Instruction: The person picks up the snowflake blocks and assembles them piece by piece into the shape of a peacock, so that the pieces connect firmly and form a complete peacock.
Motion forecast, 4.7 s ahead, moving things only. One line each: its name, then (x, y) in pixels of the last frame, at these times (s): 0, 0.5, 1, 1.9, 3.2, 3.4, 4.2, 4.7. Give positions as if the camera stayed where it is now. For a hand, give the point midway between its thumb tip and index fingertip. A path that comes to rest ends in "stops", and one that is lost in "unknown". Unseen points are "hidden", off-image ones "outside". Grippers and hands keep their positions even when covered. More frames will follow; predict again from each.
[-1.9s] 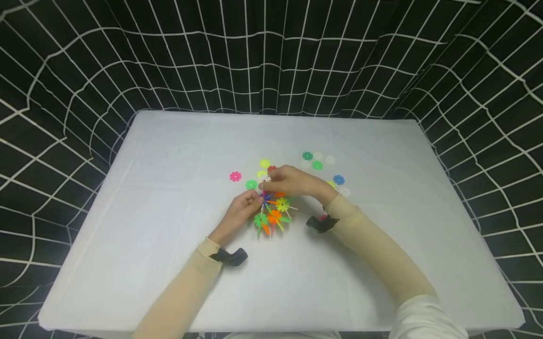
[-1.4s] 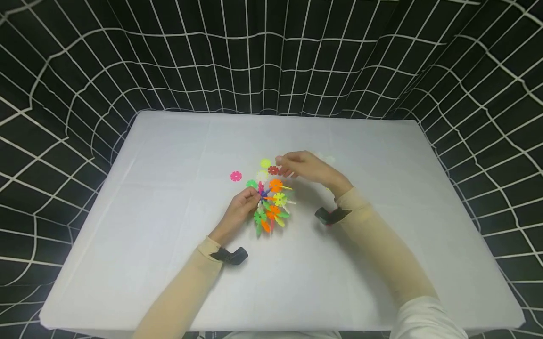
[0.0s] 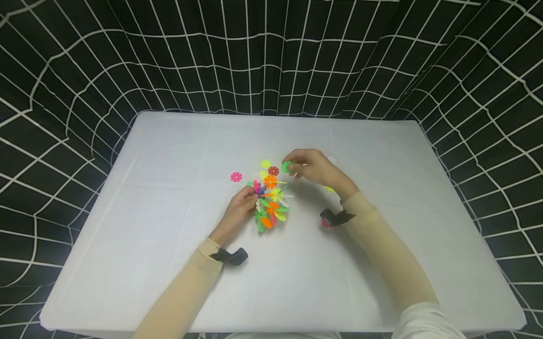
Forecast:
light green snowflake block: (286, 167) (280, 173) (279, 173) (278, 175) (281, 181) (281, 181) (283, 182) (281, 174)
right hand: (292, 167) (285, 174) (283, 175) (283, 177) (286, 182) (285, 183) (288, 183) (294, 163)

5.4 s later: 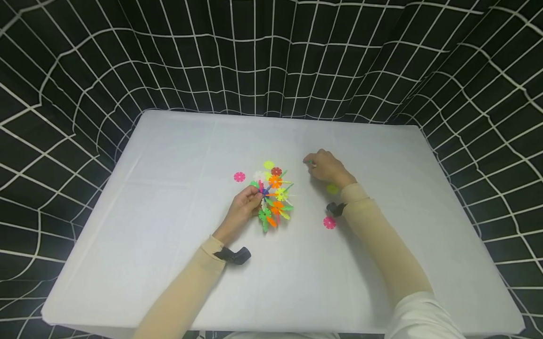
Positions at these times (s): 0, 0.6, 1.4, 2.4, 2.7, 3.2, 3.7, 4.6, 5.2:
multicolored snowflake block peacock tail: (275, 201) (274, 204) (273, 207) (273, 210) (270, 211) (268, 214) (268, 216) (271, 206) (271, 206)
light green snowflake block: (284, 173) (287, 177) (288, 183) (290, 190) (289, 191) (291, 196) (292, 204) (291, 187) (289, 186)
white snowflake block: hidden (292, 165) (281, 175) (284, 184) (287, 184) (287, 189) (290, 196) (287, 181) hidden
right hand: (312, 165) (298, 165) (286, 179) (288, 185) (291, 185) (294, 191) (295, 198) (281, 183) (280, 184)

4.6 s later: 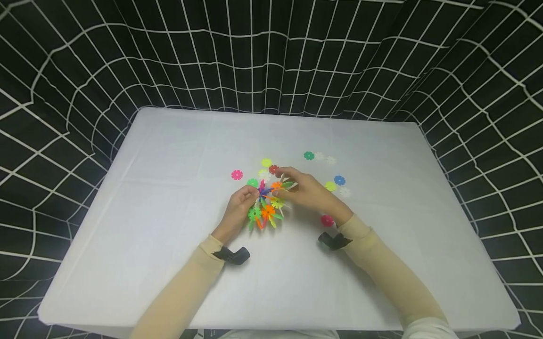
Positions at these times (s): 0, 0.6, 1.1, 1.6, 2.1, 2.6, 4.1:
yellow snowflake block: (331, 186) (331, 186) (331, 186) (331, 186) (331, 186) hidden (298, 166)
right hand: (279, 182) (278, 183) (279, 183) (281, 188) (280, 186) (312, 167) (307, 165)

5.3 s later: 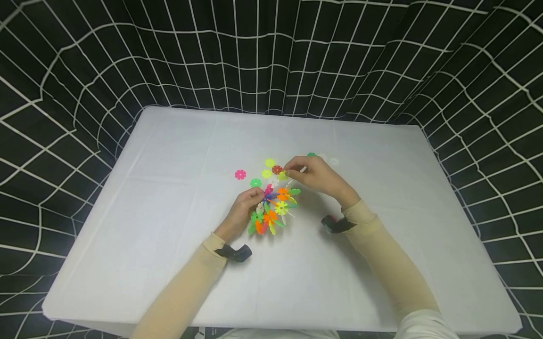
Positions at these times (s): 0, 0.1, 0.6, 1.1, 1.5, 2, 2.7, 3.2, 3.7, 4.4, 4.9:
light green snowflake block: (294, 192) (295, 192) (295, 194) (293, 196) (293, 201) (294, 203) (293, 203) hidden hidden hidden hidden
blue snowflake block: (302, 175) (302, 175) (302, 175) (302, 175) (302, 175) (302, 175) (302, 175) (302, 175) (295, 175) (280, 174) (280, 174)
right hand: (290, 173) (290, 174) (290, 175) (288, 178) (288, 182) (288, 184) (287, 184) (305, 166) (303, 174) (286, 175) (286, 174)

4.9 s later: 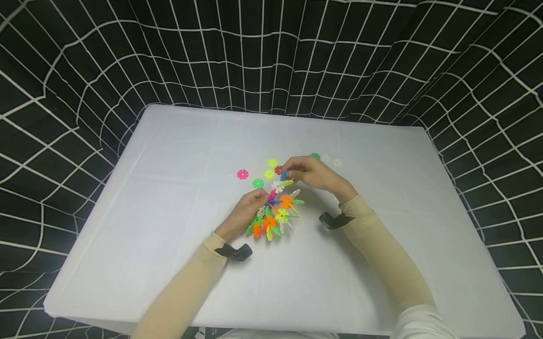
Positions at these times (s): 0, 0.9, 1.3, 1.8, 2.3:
right hand: (289, 175) (291, 176) (290, 177) (288, 179) (307, 172)

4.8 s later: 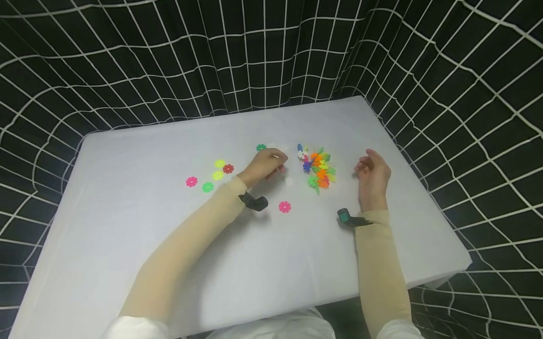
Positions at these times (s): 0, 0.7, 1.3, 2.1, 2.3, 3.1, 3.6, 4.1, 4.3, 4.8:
pink snowflake block: (285, 206) (285, 206) (278, 202) (233, 178) (224, 181) (219, 185) (219, 186) (214, 181) (213, 179) (212, 176)
left hand: (290, 159) (214, 173) (210, 189) (219, 188) (218, 189) (219, 193) (221, 194) (215, 192) (215, 191) (216, 188)
right hand: (373, 149) (297, 181) (282, 204) (229, 184) (226, 183) (223, 190) (223, 190) (267, 169) (287, 174) (285, 178)

